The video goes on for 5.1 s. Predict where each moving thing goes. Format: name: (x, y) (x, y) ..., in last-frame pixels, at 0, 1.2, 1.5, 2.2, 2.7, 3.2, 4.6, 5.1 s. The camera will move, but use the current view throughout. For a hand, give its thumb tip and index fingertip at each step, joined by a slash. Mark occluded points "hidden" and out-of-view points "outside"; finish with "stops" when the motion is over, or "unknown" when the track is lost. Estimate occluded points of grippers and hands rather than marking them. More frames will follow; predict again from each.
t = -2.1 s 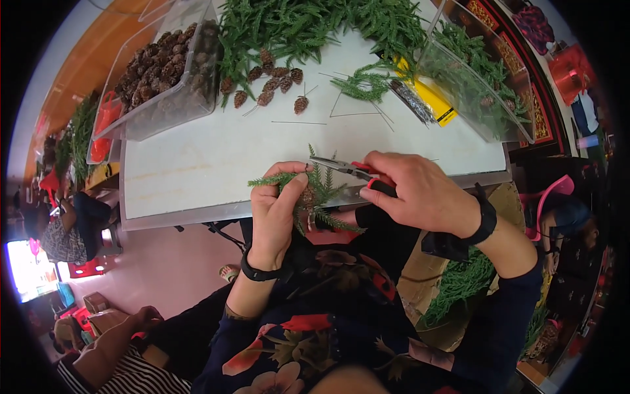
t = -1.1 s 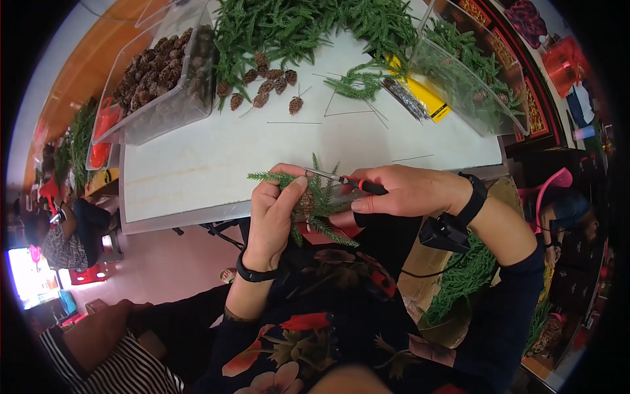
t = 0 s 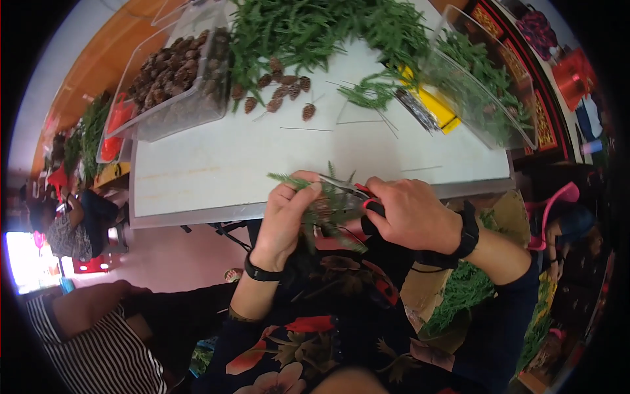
red and black pliers: (361, 194) (359, 192) (354, 201) (339, 221) (347, 226) (352, 212) (315, 165) (334, 173)
green sprig with attached pine cone: (325, 206) (321, 209) (313, 221) (296, 249) (310, 258) (319, 247) (297, 197) (332, 198)
left hand: (317, 189)/(320, 181) (308, 191)/(316, 182) (303, 202)/(310, 194) (284, 228)/(298, 221) (297, 231)/(312, 228) (311, 219)/(324, 223) (301, 194)/(299, 175) (332, 208)/(331, 180)
right hand: (371, 215)/(373, 199) (364, 216)/(369, 199) (358, 225)/(365, 206) (332, 256)/(334, 234) (342, 256)/(330, 237) (347, 242)/(339, 227) (307, 179)/(310, 174) (337, 183)/(343, 172)

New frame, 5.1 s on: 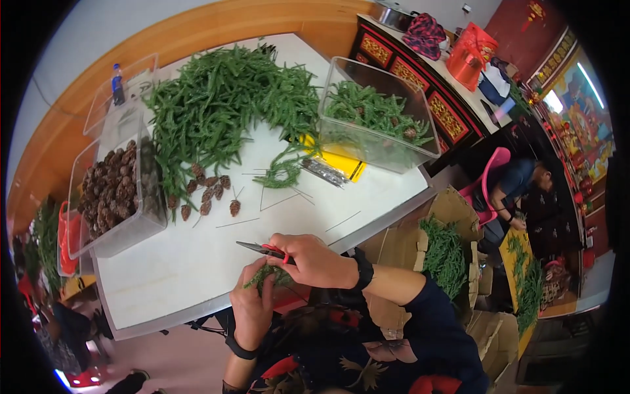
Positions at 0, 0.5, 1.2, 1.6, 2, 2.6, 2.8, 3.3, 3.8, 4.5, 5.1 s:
red and black pliers: (268, 251) (452, 75) (306, 209) (292, 201) (307, 201) stops
green sprig with attached pine cone: (272, 274) (422, 79) hidden hidden hidden hidden hidden hidden hidden hidden hidden
green fir sprig: (281, 172) (281, 172) (281, 172) (281, 172) (281, 172) (282, 172) (278, 163) (240, 216) (238, 244) (209, 249) (214, 254)
small brown pine cone: (234, 208) (234, 208) (234, 208) (234, 203) (270, 211) (371, 229) (373, 232) (258, 256) (257, 271) (263, 269) (240, 273)
left hand: (276, 281)/(266, 259) (275, 285)/(258, 262) (236, 249)/(221, 239) (235, 208)/(222, 204) (274, 214)/(264, 209) (286, 185)/(279, 179) (274, 180)/(276, 176) (243, 256)/(244, 238) (227, 263)/(226, 250) (203, 262)/(200, 253) (205, 267)/(205, 253)
right hand: (271, 261)/(272, 251) (438, 73)/(444, 76) (308, 227)/(311, 204) (295, 216)/(296, 193) (279, 203)/(275, 201) (379, 221)/(371, 222) (382, 223)/(375, 223) (265, 245)/(256, 243) (266, 263)/(260, 261) (269, 260)/(264, 257) (244, 262)/(236, 260)

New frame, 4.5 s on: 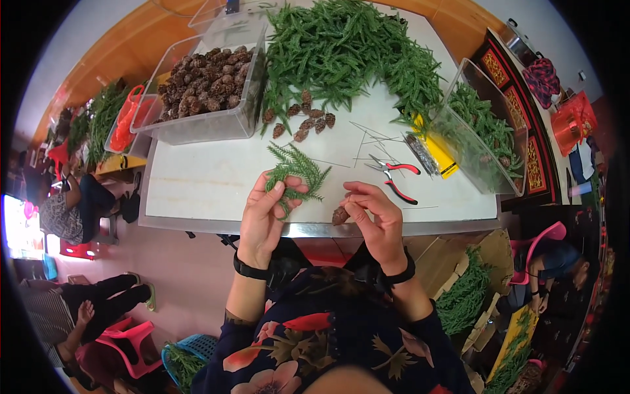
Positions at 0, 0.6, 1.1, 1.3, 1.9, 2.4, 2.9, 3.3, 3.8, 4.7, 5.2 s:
green fir sprig: (294, 173) (302, 180) (308, 182) (308, 183) (314, 194) (309, 200) (309, 202) (307, 205) (318, 215) (335, 234) (332, 237)
small brown pine cone: (341, 215) (324, 208) (319, 212) (322, 215) (322, 212) (322, 209) (320, 208) (316, 212) (322, 225) (324, 249) (320, 246)
left hand: (282, 183)/(283, 173) (283, 189)/(288, 175) (288, 186)/(293, 177) (288, 187)/(294, 180) (301, 194)/(307, 189) (296, 195)/(302, 190) (308, 205)/(309, 200) (306, 205)/(305, 202) (314, 211)/(318, 210) (329, 230)/(332, 231) (327, 228)/(331, 229)
right hand: (349, 209)/(345, 204) (331, 200)/(323, 194) (321, 197)/(318, 197) (322, 198)/(322, 198) (322, 199)/(327, 198) (316, 219)/(325, 201) (314, 217)/(329, 205) (315, 220)/(326, 210) (330, 203)/(329, 194) (343, 225)/(339, 222) (341, 225)/(342, 222)

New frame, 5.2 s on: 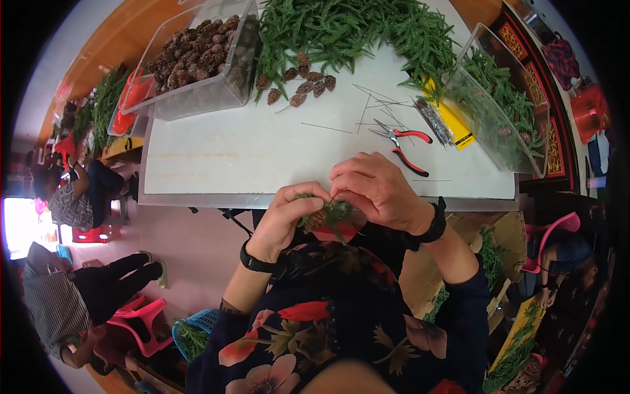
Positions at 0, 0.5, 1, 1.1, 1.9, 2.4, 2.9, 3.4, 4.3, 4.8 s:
red and black pliers: (400, 142) (400, 142) (400, 142) (400, 142) (400, 142) (400, 142) (400, 142) (399, 141) (355, 66) (353, 81)
green fir sprig: (328, 211) (327, 202) (332, 201) (329, 204) (321, 193) (317, 195) (318, 205) (251, 173) (311, 80) (318, 95)
left hand: (324, 200)/(329, 201) (333, 208)/(336, 201) (334, 207)/(339, 197) (331, 207)/(336, 197) (327, 192)/(327, 185) (320, 189)/(324, 184) (320, 192)/(324, 192) (242, 163)/(245, 162) (316, 69)/(319, 69) (318, 86)/(320, 83)
right hand: (340, 196)/(340, 194) (350, 188)/(349, 184) (354, 193)/(349, 189) (354, 196)/(350, 191) (344, 190)/(347, 179) (341, 199)/(338, 185) (342, 218)/(338, 199) (410, 170)/(404, 132) (350, 76)/(356, 66) (353, 90)/(351, 73)

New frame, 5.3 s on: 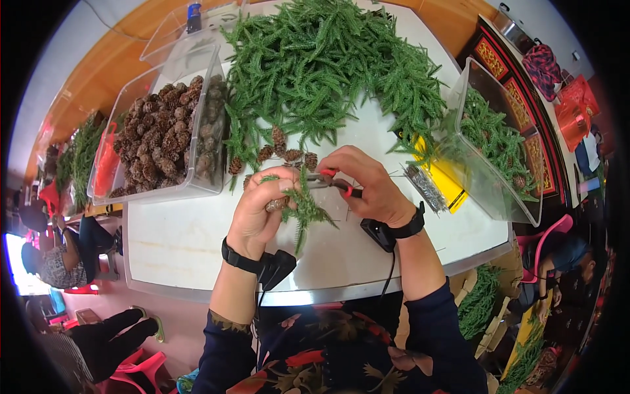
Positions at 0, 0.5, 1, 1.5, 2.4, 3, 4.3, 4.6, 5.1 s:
red and black pliers: (333, 182) (333, 200) (333, 195) (319, 174) (315, 175) (321, 171) (327, 179) (332, 186) (336, 195)
green fir sprig: (302, 205) (296, 240) (298, 225) (284, 180) (282, 181) (285, 183) (290, 197) (292, 218) (293, 231)
small brown pine cone: (276, 204) (277, 209) (278, 214) (277, 205) (275, 191) (276, 193) (278, 201) (270, 211) (275, 222)
left hand: (283, 182)/(291, 179) (282, 213)/(286, 222) (283, 202)/(291, 204) (287, 167)/(284, 159) (274, 164)/(274, 160) (278, 164)/(278, 161) (288, 178)/(285, 171) (288, 185)/(290, 178) (295, 201)/(299, 191)
right hand: (346, 183)/(325, 166) (351, 201)/(318, 183) (334, 199)/(315, 182) (326, 186)/(322, 173) (322, 185)/(321, 172) (330, 180)/(325, 165) (337, 186)/(328, 172) (340, 189)/(324, 169) (341, 191)/(325, 174)

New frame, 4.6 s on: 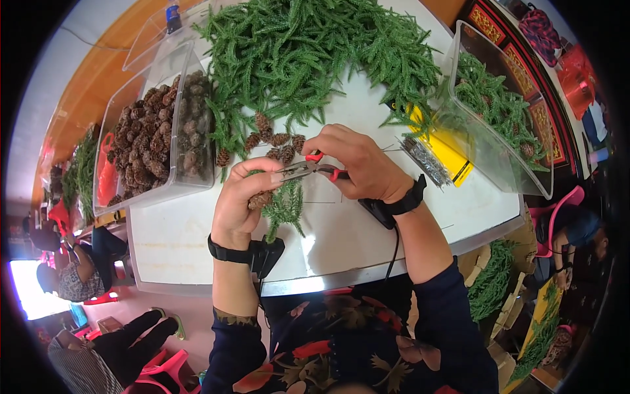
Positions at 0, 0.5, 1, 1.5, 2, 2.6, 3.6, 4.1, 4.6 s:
red and black pliers: (321, 167) (325, 176) (305, 159) (322, 154) (325, 165) (314, 149) (305, 155) stops
green fir sprig: (282, 205) (285, 218) (276, 175) (281, 190) (283, 205) (271, 173) (274, 172) (261, 163) (266, 168)
small brown pine cone: (260, 200) (265, 211) (265, 202) (265, 194) (263, 203) hidden (258, 175) stops
left hand: (275, 171)/(277, 164) (283, 187)/(287, 176) (276, 160)/(274, 158) (278, 164)/(278, 161) (277, 175)/(279, 169) (263, 156)/(261, 151) (244, 148)/(255, 146) (266, 157)/(264, 151) (259, 153)/(259, 145)
right hand: (332, 170)/(311, 150) (333, 172)/(311, 156) (318, 172)/(320, 165) (333, 160)/(321, 142) (336, 169)/(320, 154) (315, 169)/(323, 160) (310, 179)/(309, 158) stops

